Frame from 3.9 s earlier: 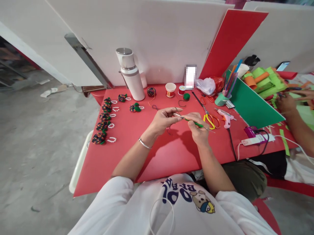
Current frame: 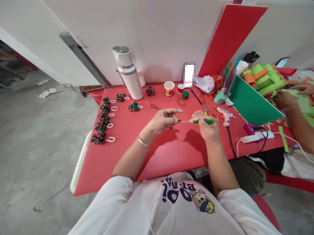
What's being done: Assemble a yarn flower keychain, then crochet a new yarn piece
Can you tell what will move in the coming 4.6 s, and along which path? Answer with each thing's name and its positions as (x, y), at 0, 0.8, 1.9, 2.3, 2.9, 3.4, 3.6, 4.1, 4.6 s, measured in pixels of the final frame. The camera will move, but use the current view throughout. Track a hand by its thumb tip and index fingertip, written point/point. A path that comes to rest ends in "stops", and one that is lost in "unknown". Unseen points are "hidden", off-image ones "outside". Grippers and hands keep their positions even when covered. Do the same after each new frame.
green-handled crochet hook: (202, 121) (193, 127) (204, 120) (191, 128) (203, 137) (189, 139) (189, 136) (184, 145) (199, 136)
small multicolored crocheted yarn piece: (172, 125) (175, 123) (175, 126) (176, 124) (174, 137) (176, 136) (174, 135) (174, 135) (172, 139)
left hand: (180, 122)/(183, 113) (184, 118)/(182, 107) (182, 122)/(184, 112) (185, 117)/(181, 104) (180, 136)/(180, 125) (180, 137)/(179, 125) (179, 135)/(177, 123) (177, 132)/(175, 121) (177, 136)/(178, 127)
right hand: (198, 120)/(193, 120) (184, 123)/(181, 119) (199, 120)/(192, 120) (183, 122)/(181, 117) (192, 136)/(188, 134) (182, 136)/(179, 132) (183, 134)/(179, 132) (177, 139)/(174, 134) (189, 136)/(185, 134)

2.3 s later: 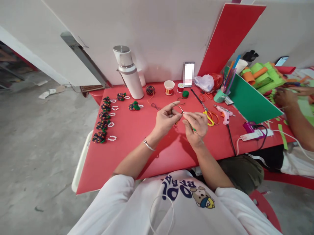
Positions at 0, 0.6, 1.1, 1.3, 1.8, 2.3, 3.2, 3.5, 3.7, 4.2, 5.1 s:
green-handled crochet hook: (191, 126) (203, 134) (190, 136) (190, 134) (185, 142) (199, 133) (192, 139) (201, 132) (201, 132) (191, 134) (189, 139)
small multicolored crocheted yarn piece: (177, 122) (174, 135) (176, 134) (175, 133) (175, 133) (173, 137) stops
left hand: (185, 115)/(181, 102) (181, 134)/(181, 124) (180, 135)/(179, 123) (179, 133)/(177, 121) (178, 130)/(176, 119) (177, 134)/(178, 126) (177, 135)/(178, 122) (178, 137)/(179, 126) (177, 137)/(179, 128) (179, 137)/(180, 126) (178, 133)/(177, 124)
right hand: (183, 120)/(181, 115) (192, 134)/(188, 132) (183, 133)/(179, 130) (184, 132)/(179, 130) (178, 137)/(175, 132) (189, 133)/(185, 132) (180, 138)/(177, 134) (191, 133)/(187, 133) (193, 132)/(188, 133) (186, 133)/(181, 131) (179, 139)/(176, 133)

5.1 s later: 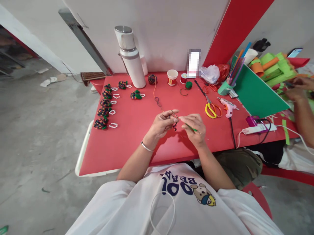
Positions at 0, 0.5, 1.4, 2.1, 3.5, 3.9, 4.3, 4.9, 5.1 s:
green-handled crochet hook: (191, 127) (203, 121) (198, 124) (191, 128) (189, 127) (195, 127) (204, 121) (194, 125) (192, 128)
left hand: (179, 120)/(178, 112) (180, 123)/(180, 115) (179, 123)/(180, 114) (182, 122)/(179, 111) (181, 119)/(178, 110) (180, 123)/(180, 114) (180, 125)/(182, 118) (182, 121)/(180, 114) (183, 121)/(180, 113)
right hand: (181, 127)/(178, 121) (194, 120)/(189, 121) (187, 124)/(184, 121) (182, 124)/(178, 122) (182, 123)/(179, 119) (185, 126)/(181, 122) (196, 121)/(192, 122) (187, 122)/(182, 120) (184, 125)/(180, 122)

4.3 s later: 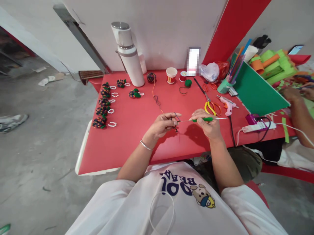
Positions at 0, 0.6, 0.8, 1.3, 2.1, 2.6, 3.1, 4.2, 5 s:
green-handled crochet hook: (204, 119) (193, 123) (191, 126) (196, 127) (193, 124) (187, 132) (203, 122) (204, 122) (192, 123)
right hand: (195, 119)/(191, 120) (186, 121)/(181, 119) (183, 123)/(179, 120) (185, 126)/(181, 121) (185, 122)/(180, 120) (180, 126)/(177, 121) (194, 123)/(191, 122) (195, 122)/(191, 121) (186, 121)/(181, 120)

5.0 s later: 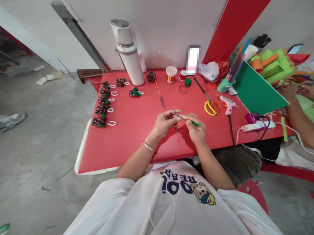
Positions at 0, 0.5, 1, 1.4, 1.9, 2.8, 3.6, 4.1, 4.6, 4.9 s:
green-handled crochet hook: (192, 122) (190, 127) (205, 118) (189, 127) (200, 122) (192, 123) (202, 120) (190, 125) (200, 120) (198, 118)
right hand: (186, 120)/(181, 119) (182, 126)/(179, 120) (198, 118)/(193, 119) (180, 123)/(177, 120) (189, 122)/(186, 118) (185, 121)/(180, 118) (193, 121)/(189, 118) (181, 122)/(178, 119) (190, 121)/(187, 118) (193, 119)/(188, 118)

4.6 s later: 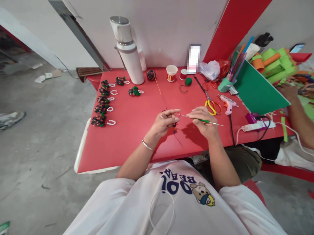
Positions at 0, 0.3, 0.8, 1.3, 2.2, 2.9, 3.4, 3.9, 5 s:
green-handled crochet hook: (201, 120) (199, 118) (190, 126) (205, 117) (189, 128) (204, 117) (187, 128) (206, 117) (205, 115)
right hand: (191, 120)/(188, 118) (194, 118)/(189, 118) (183, 123)/(180, 118) (198, 116)/(194, 118) (180, 123)/(178, 119) (195, 117)/(191, 118) (180, 122)/(177, 119) (198, 116)/(193, 118) (197, 115)/(192, 116)

